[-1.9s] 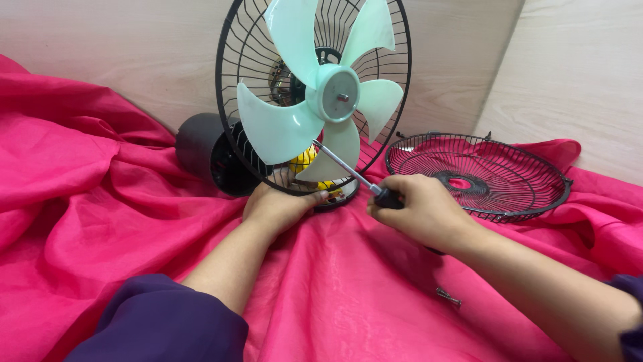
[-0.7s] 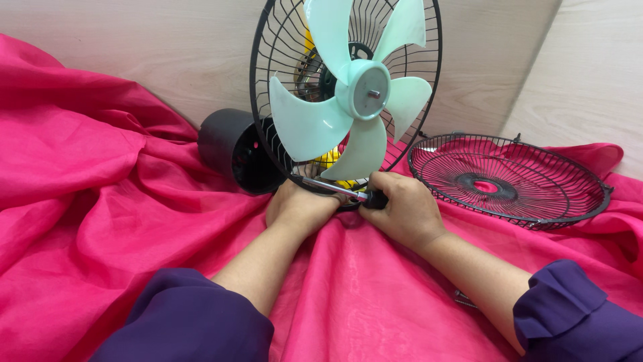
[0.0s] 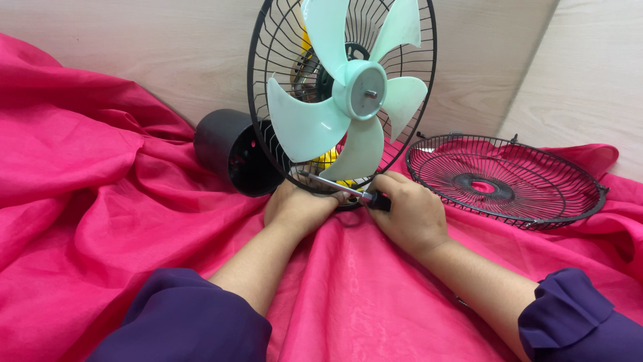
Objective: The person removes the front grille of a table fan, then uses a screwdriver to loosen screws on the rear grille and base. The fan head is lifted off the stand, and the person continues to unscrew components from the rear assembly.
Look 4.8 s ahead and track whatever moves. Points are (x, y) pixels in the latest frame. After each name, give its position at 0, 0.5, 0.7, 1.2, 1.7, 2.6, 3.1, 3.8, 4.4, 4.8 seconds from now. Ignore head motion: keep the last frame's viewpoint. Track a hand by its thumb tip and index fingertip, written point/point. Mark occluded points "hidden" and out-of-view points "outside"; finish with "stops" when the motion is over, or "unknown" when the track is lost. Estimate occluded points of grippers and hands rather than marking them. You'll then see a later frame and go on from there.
black-handled screwdriver: (374, 199) (393, 205) (406, 228) (396, 235) (396, 235) (414, 253) (430, 207) (433, 235) (421, 239) (415, 243)
small silver screw: hidden hidden hidden (367, 192) (375, 198) (405, 231) stops
left hand: (351, 196)/(328, 181) (350, 195)/(329, 175) (349, 194)/(328, 171) (349, 194)/(329, 171) (350, 193)/(327, 168) (350, 194)/(327, 170) (349, 193)/(330, 172) (346, 191)/(333, 173) (347, 191)/(328, 171) (346, 192)/(328, 171)
right hand: (369, 207)/(373, 193) (373, 221)/(384, 196) (385, 255)/(392, 223) (369, 195)/(381, 202) (375, 209)/(384, 203) (423, 272)/(414, 249) (434, 221)/(435, 202) (434, 230)/(412, 228) (415, 231)/(403, 233) (403, 247)/(398, 236)

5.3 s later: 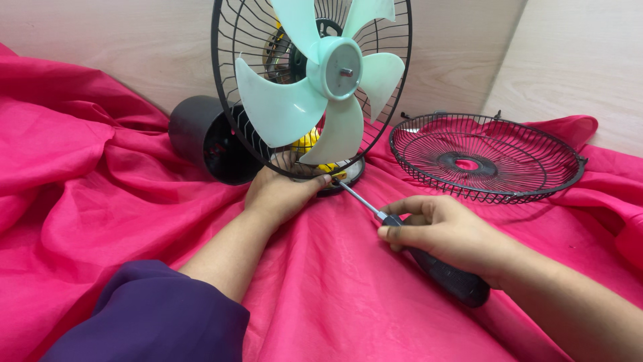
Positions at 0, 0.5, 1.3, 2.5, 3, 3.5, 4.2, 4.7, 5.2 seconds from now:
black-handled screwdriver: (396, 224) (401, 212) (408, 208) (404, 216) (408, 213) (407, 217) (402, 221) stops
right hand: (380, 229)/(374, 222) (408, 210)/(383, 208) (419, 195)/(382, 214) (405, 226)/(393, 224) (430, 201)/(402, 206) (411, 246)/(393, 201) (403, 229)/(393, 211) (407, 221)/(392, 225) (402, 236)/(387, 212)

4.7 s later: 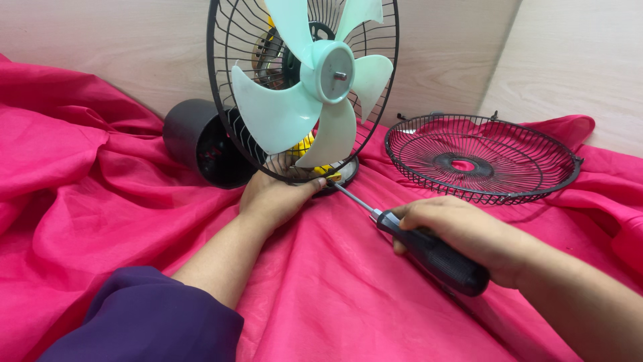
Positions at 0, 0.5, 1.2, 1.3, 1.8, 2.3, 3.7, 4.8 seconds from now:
black-handled screwdriver: (394, 223) (394, 220) (402, 212) (401, 217) (397, 219) (398, 219) (400, 221) (404, 220)
right hand: (400, 221)/(386, 226) (396, 236)/(381, 212) (411, 214)/(391, 206) (405, 230)/(392, 211) (407, 232)/(390, 227) (401, 222)/(379, 199) (394, 240)/(397, 218) (399, 236)/(398, 221)

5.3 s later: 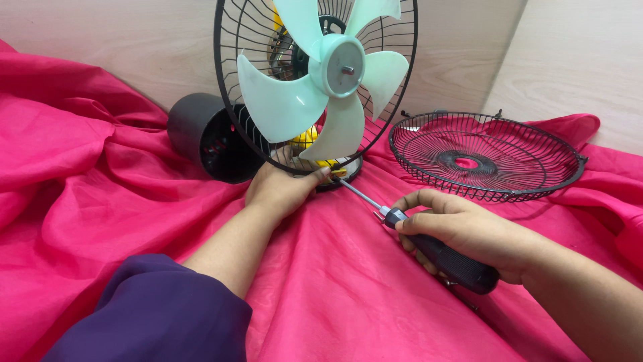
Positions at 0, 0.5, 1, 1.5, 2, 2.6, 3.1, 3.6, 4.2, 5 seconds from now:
black-handled screwdriver: (399, 220) (399, 223) (400, 224) (400, 223) (401, 222) (403, 220) (418, 217) (413, 218) (417, 214) (414, 219)
left hand: (329, 171)/(309, 156) (328, 172)/(306, 161) (328, 174)/(310, 160) (328, 175)/(312, 158) (329, 175)/(311, 158) (326, 164)/(320, 148) (331, 165)/(328, 146) (330, 167)/(322, 142) (332, 167)/(324, 144) (329, 166)/(327, 145)
right hand: (393, 219)/(391, 221) (396, 226)/(389, 220) (395, 234)/(389, 221) (395, 236)/(391, 221) (394, 236)/(390, 221) (395, 236)/(393, 224) (420, 209)/(401, 226) (403, 230)/(400, 210) (420, 234)/(413, 209) (410, 233)/(409, 222)

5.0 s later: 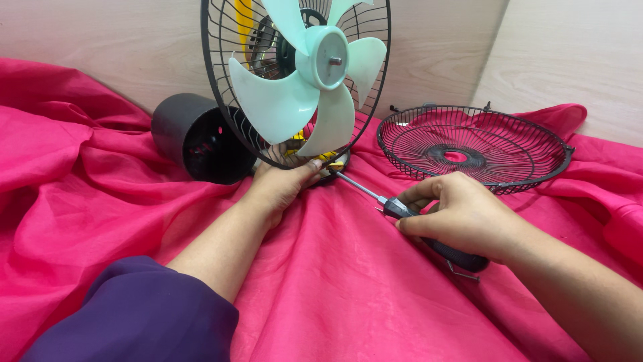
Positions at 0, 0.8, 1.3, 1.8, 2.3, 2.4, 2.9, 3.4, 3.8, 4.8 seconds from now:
fan head with mint blades and rear grille: (309, 57) (306, 55) (310, 51) (309, 54) (314, 53) (312, 51) (313, 40) (312, 36) (287, 14) (298, 20)
yellow fan stand with round base: (299, 143) (296, 141) (296, 141) (296, 141) (296, 140) (294, 139) (293, 134) (290, 125) (285, 112) (304, 116)
small yellow plastic clip: (336, 166) (336, 166) (359, 182) (371, 184) (390, 188) stops
left hand: (318, 162)/(315, 142) (312, 159)/(306, 138) (314, 159)/(304, 134) (312, 161)/(300, 134) (316, 162)/(305, 136) (317, 160)/(309, 137) (330, 156)/(317, 134) (315, 151)/(303, 130) (318, 129)/(316, 117) (351, 130)/(347, 117)
right hand: (399, 226)/(398, 215) (387, 242)/(377, 203) (356, 190)/(356, 172) (376, 193)/(376, 188) (371, 167)/(368, 153) (369, 164)/(365, 150) (369, 175)/(346, 158) (351, 186)/(331, 169) (354, 147)/(352, 138) (364, 140)/(394, 110)

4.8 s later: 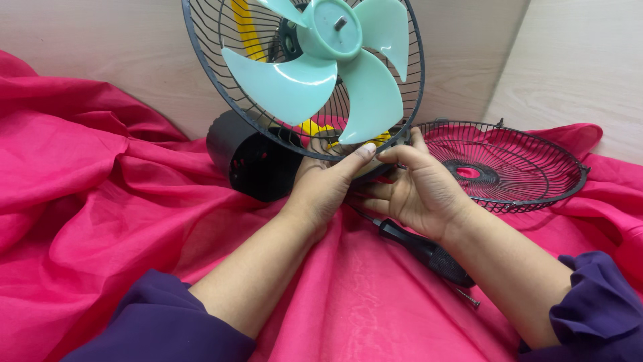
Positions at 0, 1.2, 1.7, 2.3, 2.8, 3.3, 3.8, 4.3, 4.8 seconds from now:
fan head with mint blades and rear grille: (318, 38) (316, 34) (338, 43) (357, 86) (349, 131) (351, 131) (367, 110) (409, 94) (408, 104)
yellow fan stand with round base: (321, 131) (346, 113) (380, 109) (402, 119) (437, 126) (439, 123) (453, 112) (489, 102) (478, 94)
black cylindrical motor cover: (251, 157) (251, 157) (251, 157) (251, 157) (123, 138) (176, 146) (242, 139) stops
left hand: (368, 146)/(364, 133) (399, 133)/(390, 126) (451, 92)/(454, 97) (461, 86)/(473, 109) (433, 105)/(420, 135) (287, 98)/(319, 139) (316, 135)/(322, 130) (356, 114)/(330, 124) (301, 50)/(308, 90)
right hand: (381, 156)/(412, 126) (416, 123)/(425, 111) (469, 84)/(474, 67) (472, 106)/(473, 88) (463, 128)/(469, 104) (455, 133)/(459, 108) (479, 110)/(492, 104) (490, 140)/(455, 142) (498, 139)/(475, 145)

